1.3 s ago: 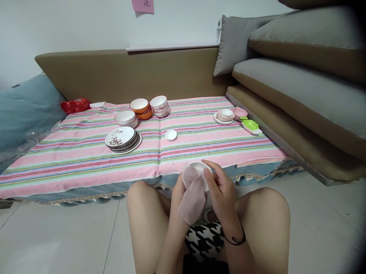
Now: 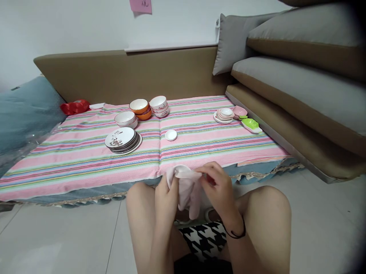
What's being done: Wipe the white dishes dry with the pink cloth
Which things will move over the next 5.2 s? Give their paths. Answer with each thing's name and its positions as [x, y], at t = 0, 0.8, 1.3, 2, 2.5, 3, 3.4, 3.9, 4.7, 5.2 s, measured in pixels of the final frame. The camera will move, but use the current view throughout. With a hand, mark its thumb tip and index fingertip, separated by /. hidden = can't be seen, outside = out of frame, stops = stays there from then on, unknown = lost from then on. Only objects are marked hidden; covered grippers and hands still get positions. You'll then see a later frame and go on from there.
pink cloth: [188, 189] [183, 180] [194, 202] [193, 199] [191, 187] [188, 197] [193, 229] [185, 229] [182, 177] [186, 164]
small white dish: [180, 174] [180, 170] [190, 178] [189, 177] [188, 176] [186, 182] [185, 191] [182, 196] [175, 166] [192, 149]
left hand: [178, 176]/[180, 177] [178, 173]/[179, 172] [189, 179]/[190, 180] [190, 174]/[193, 178] [189, 179]/[190, 181] [186, 186]/[189, 187] [181, 192]/[187, 196] [176, 196]/[180, 203] [173, 170]/[176, 167] [185, 148]/[183, 154]
right hand: [203, 175]/[195, 173] [191, 176]/[187, 166] [209, 165]/[209, 162] [193, 175]/[196, 187] [196, 174]/[197, 165] [196, 182]/[187, 174] [195, 190]/[187, 195] [188, 196]/[187, 207] [199, 169]/[192, 170] [195, 147]/[193, 155]

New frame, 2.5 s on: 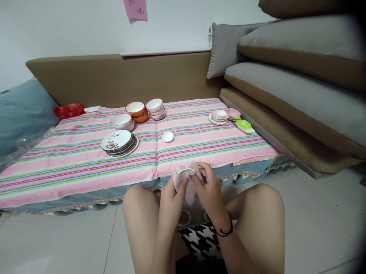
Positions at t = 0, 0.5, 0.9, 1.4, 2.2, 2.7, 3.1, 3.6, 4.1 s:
pink cloth: [188, 186] [186, 195] [191, 225] [183, 225] [180, 176] [183, 164] [186, 145] [185, 151] [184, 152]
small white dish: [186, 175] [184, 181] [183, 189] [180, 194] [173, 166] [189, 150] [205, 138] [221, 110] [218, 111]
left hand: [187, 178]/[187, 181] [184, 184]/[186, 186] [179, 190]/[185, 195] [174, 194]/[178, 201] [171, 170]/[173, 167] [182, 149]/[180, 155] [173, 128]/[173, 138] [173, 142]/[174, 151] [173, 145]/[176, 151]
right hand: [193, 173]/[194, 164] [194, 181]/[184, 173] [192, 187]/[184, 193] [185, 194]/[185, 205] [196, 168]/[189, 169] [192, 148]/[190, 155] [208, 137]/[207, 141] [225, 112]/[223, 111] [221, 112]/[219, 112]

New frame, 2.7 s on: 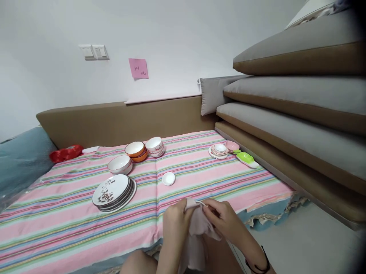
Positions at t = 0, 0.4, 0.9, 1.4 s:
pink cloth: [196, 230] [195, 197] [193, 198] [192, 198]
small white dish: [200, 207] [212, 181] [223, 145] [220, 146]
left hand: [191, 204]/[190, 213] [178, 175]/[179, 187] [178, 188]/[180, 198] [178, 190]/[182, 196]
right hand: [203, 207]/[203, 216] [217, 180]/[215, 184] [227, 147]/[225, 146] [223, 147]/[221, 147]

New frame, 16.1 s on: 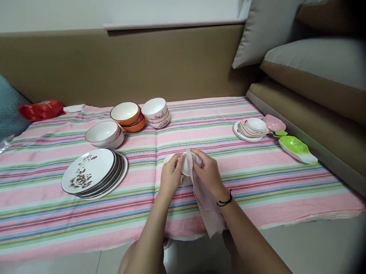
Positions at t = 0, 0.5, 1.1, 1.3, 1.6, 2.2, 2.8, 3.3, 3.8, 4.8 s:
pink cloth: [206, 198] [205, 197] [205, 198] [206, 198] [205, 198] [205, 198] [201, 192] [202, 184] [200, 184] [190, 175]
small white dish: [188, 164] [186, 163] [186, 165] [190, 167] [188, 166] [186, 170] [183, 166] [182, 165] [178, 160] [175, 155]
left hand: [184, 156]/[188, 162] [182, 156]/[187, 159] [184, 159]/[184, 151] [184, 164]/[189, 154] [184, 162]/[186, 151] [178, 161]/[180, 153] [178, 157]/[183, 156] [176, 155]/[180, 155] [173, 154]/[174, 153] [171, 155]/[167, 151]
right hand: [194, 159]/[189, 151] [198, 155]/[196, 149] [195, 160]/[189, 154] [195, 160]/[195, 154] [196, 160]/[191, 155] [190, 162]/[189, 153] [195, 157]/[192, 153] [204, 151]/[202, 151] [199, 155]/[199, 155] [189, 165]/[189, 168]

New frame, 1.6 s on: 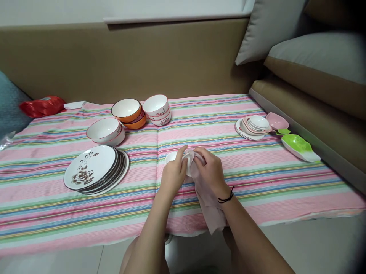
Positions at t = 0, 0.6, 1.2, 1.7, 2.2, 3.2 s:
pink cloth: [207, 195] [206, 195] [203, 189] [204, 182] [202, 181] [192, 172]
small white dish: [190, 164] [187, 167] [184, 163] [184, 162] [179, 157] [176, 152]
left hand: [186, 159]/[187, 149] [180, 158]/[181, 150] [180, 154]/[185, 153] [178, 153]/[182, 153] [174, 151]/[176, 151] [172, 152]/[169, 148]
right hand: [197, 157]/[193, 152] [192, 159]/[190, 150] [196, 154]/[194, 150] [206, 149]/[204, 149] [201, 152]/[201, 152] [191, 162]/[191, 166]

